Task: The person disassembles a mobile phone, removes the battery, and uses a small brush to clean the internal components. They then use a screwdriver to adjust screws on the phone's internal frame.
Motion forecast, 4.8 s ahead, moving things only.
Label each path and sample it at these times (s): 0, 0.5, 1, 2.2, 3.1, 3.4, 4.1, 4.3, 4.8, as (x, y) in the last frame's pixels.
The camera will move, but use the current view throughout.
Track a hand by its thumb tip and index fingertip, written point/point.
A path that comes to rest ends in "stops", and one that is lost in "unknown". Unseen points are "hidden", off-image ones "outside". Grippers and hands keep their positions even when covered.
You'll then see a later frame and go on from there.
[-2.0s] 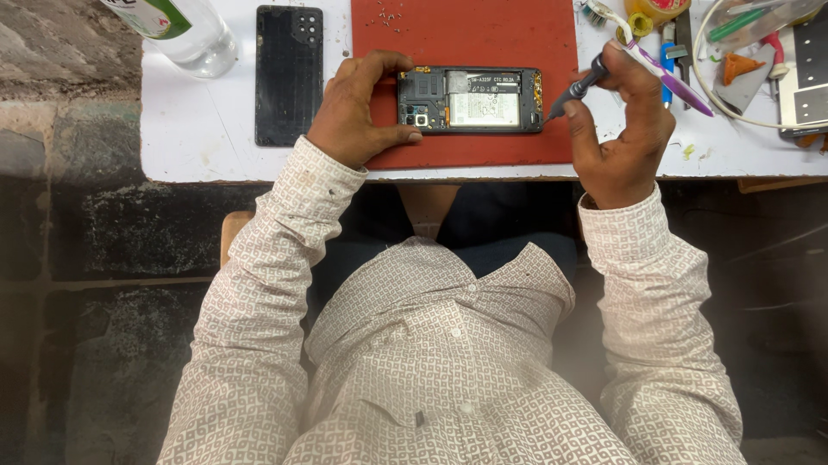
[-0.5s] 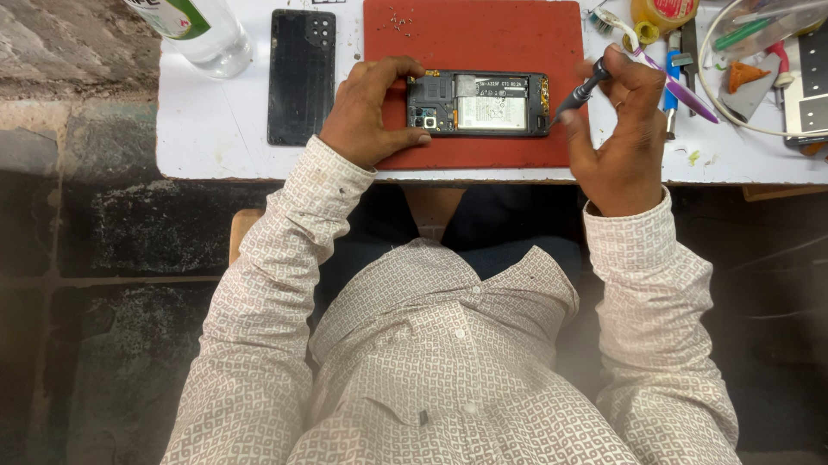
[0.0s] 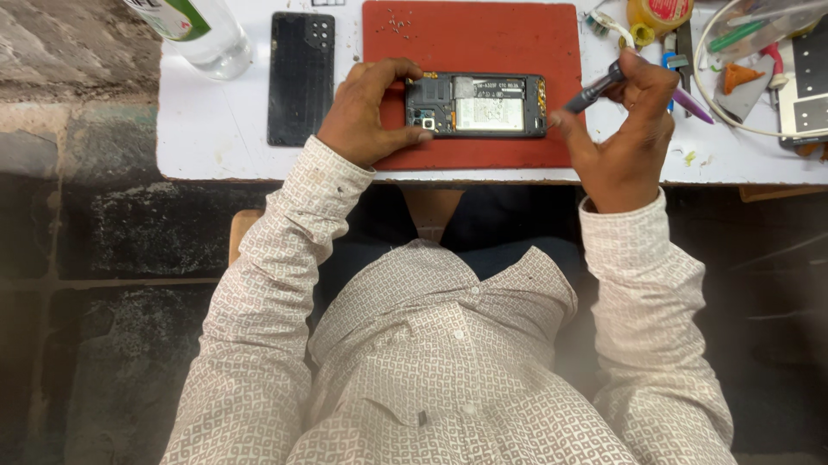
opened smartphone with exposed battery: (475, 105) (473, 105) (473, 105) (473, 111) (475, 117) (474, 117) (484, 119) stops
grey precision screwdriver: (590, 93) (557, 107) (573, 102) (583, 73) (524, 50) (550, 52) (572, 75) (577, 78) (576, 89)
left hand: (425, 139)/(412, 75) (473, 82)/(431, 19) (462, 96)/(431, 40) (425, 152)/(412, 97) (426, 154)/(399, 110) (428, 141)/(406, 96) (486, 99)/(499, 93) (489, 100)/(495, 100) (495, 105)/(492, 102)
right hand: (560, 107)/(621, 70) (542, 117)/(570, 82) (556, 112)/(598, 74) (562, 81)/(638, 58) (511, 57)/(564, 24) (539, 58)/(606, 28) (573, 81)/(641, 48) (572, 84)/(644, 51) (564, 93)/(649, 75)

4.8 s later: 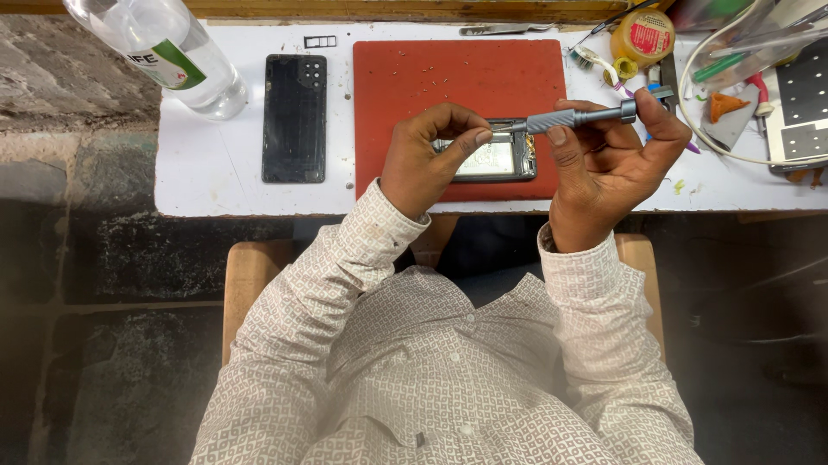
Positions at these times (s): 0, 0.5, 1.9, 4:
grey precision screwdriver: (564, 120) (563, 117) (562, 118) (602, 129)
left hand: (486, 135)/(484, 132) (483, 135)/(481, 131) (483, 136)/(481, 115) outside
right hand: (553, 124)/(635, 107) (551, 124)/(631, 106) (550, 128)/(631, 113) (588, 140)/(666, 124)

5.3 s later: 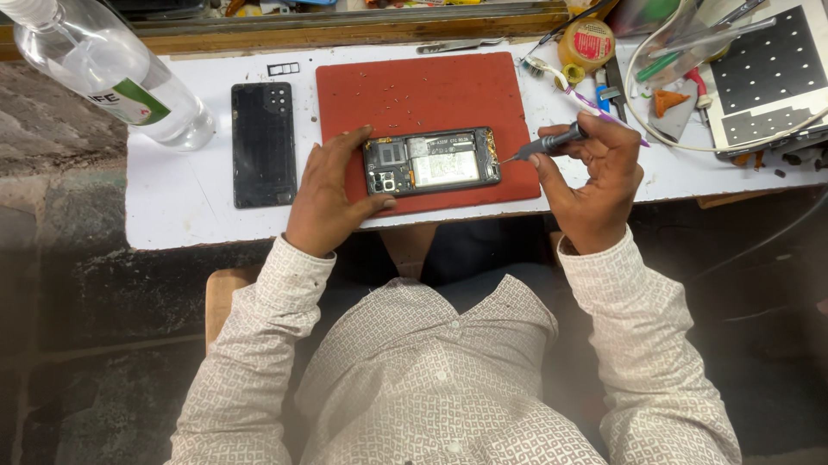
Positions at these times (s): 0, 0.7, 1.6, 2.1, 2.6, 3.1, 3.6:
grey precision screwdriver: (543, 143) (536, 139) (530, 135) (527, 138) (526, 136) (524, 138) (526, 144)
right hand: (534, 156)/(583, 120) (527, 154)/(563, 114) (518, 143)/(553, 101) (515, 150)/(544, 107) (510, 146)/(545, 108) (505, 152)/(546, 113) (509, 151)/(544, 115)

